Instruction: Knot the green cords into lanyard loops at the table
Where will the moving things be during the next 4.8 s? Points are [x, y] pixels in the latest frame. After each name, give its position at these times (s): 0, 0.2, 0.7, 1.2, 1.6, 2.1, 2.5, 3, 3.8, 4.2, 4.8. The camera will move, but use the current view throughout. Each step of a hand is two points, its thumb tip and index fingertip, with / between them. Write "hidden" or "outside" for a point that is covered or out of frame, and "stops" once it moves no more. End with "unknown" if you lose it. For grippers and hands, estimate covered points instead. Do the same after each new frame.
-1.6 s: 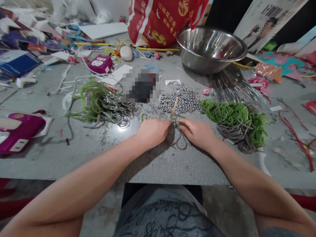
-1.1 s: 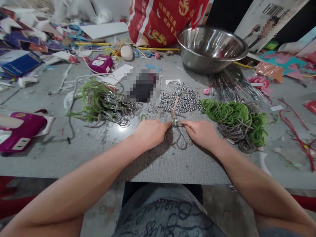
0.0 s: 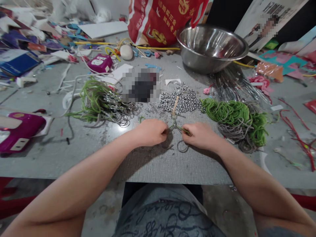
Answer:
left hand: [162, 135]/[161, 138] [162, 136]/[161, 139] [164, 135]/[161, 135] [162, 151]/[161, 128] [167, 128]/[158, 121] [163, 114]/[169, 109] [164, 117]/[162, 118] [162, 116]/[161, 119] [173, 127]/[178, 123] [177, 129]/[180, 121] [178, 130]/[181, 122]
right hand: [185, 135]/[186, 139] [185, 136]/[187, 139] [183, 135]/[186, 136] [185, 151]/[187, 130] [181, 129]/[188, 122] [183, 119]/[180, 118] [184, 120]/[182, 119] [185, 120]/[182, 120] [180, 132]/[179, 134] stops

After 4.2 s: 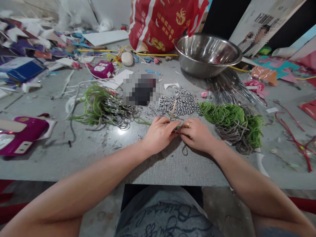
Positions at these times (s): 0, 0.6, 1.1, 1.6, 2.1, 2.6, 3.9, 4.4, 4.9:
left hand: [176, 132]/[179, 124] [177, 132]/[180, 124] [166, 119]/[169, 119] [171, 123]/[171, 125] [182, 132]/[177, 135] [176, 129]/[176, 134] [178, 126]/[180, 132] [176, 126]/[177, 130] [178, 119]/[179, 129]
right hand: [180, 133]/[178, 135] [180, 133]/[179, 135] [199, 121]/[196, 120] [191, 127]/[193, 129] [182, 123]/[185, 125] [181, 130]/[172, 126] [181, 127]/[174, 124] [184, 124]/[178, 123] [184, 124]/[178, 123]

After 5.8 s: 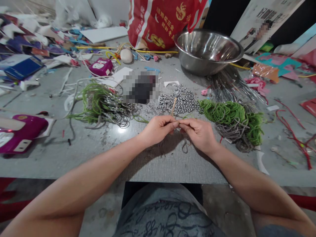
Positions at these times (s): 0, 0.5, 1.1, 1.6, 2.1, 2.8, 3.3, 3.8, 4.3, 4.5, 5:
green and grey knotted cord lanyard: [178, 126] [178, 126] [178, 125] [177, 125] [176, 124] [175, 125] [173, 127] stops
left hand: [178, 123]/[175, 132] [179, 122]/[172, 133] [173, 129]/[174, 132] [170, 130]/[171, 130] [172, 130]/[172, 131] [172, 131]/[172, 133] [163, 131]/[164, 134] [144, 131]/[143, 133] [143, 122]/[143, 124] [142, 119]/[145, 116] [156, 113]/[154, 117]
right hand: [181, 124]/[172, 125] [179, 126]/[174, 129] [180, 128]/[178, 131] [180, 129]/[181, 131] [178, 129]/[177, 131] [176, 133]/[174, 127] [176, 131]/[175, 130] [175, 133]/[179, 132] [182, 124]/[181, 128] [182, 125]/[179, 126] [181, 126]/[177, 128]

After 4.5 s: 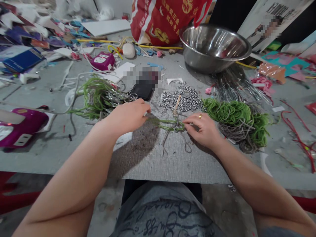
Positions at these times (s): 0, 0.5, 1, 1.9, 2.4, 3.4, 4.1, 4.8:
green and grey knotted cord lanyard: [175, 126] [175, 126] [177, 127] [182, 128] [180, 126] [177, 123] stops
left hand: [145, 116]/[147, 114] [159, 111]/[157, 114] [177, 116]/[174, 119] [180, 127]/[184, 128] [177, 126]/[177, 130] [170, 127]/[172, 129] stops
right hand: [185, 124]/[182, 125] [184, 125]/[180, 126] [174, 136]/[176, 131] [184, 125]/[185, 134] [181, 127]/[179, 129] [179, 129]/[177, 128] [178, 130]/[175, 126] [179, 129]/[179, 130]

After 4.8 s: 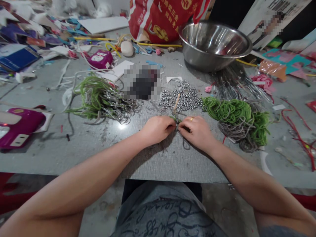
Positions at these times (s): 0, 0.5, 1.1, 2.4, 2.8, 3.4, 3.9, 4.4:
right hand: [179, 128]/[178, 130] [178, 130]/[179, 130] [179, 128]/[178, 130] [203, 116]/[202, 118] [206, 116]/[204, 118] [186, 136]/[179, 138] [180, 129]/[177, 133] [179, 125]/[176, 127]

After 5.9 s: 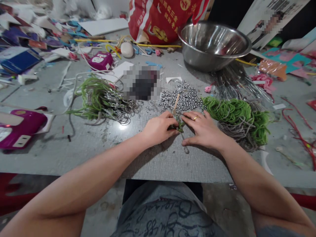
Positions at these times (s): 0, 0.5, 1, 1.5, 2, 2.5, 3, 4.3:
left hand: [177, 131]/[177, 127] [170, 120]/[173, 125] [173, 126]/[177, 126] [175, 123]/[174, 126] [174, 126]/[175, 128] [174, 131]/[175, 131] [173, 129]/[174, 130] [171, 134]/[156, 110]
right hand: [180, 142]/[180, 118] [170, 144]/[162, 144] [179, 124]/[179, 127] [181, 122]/[181, 122] [175, 134]/[177, 131] [178, 131]/[179, 129] [177, 134]/[176, 134] [184, 132]/[200, 115]

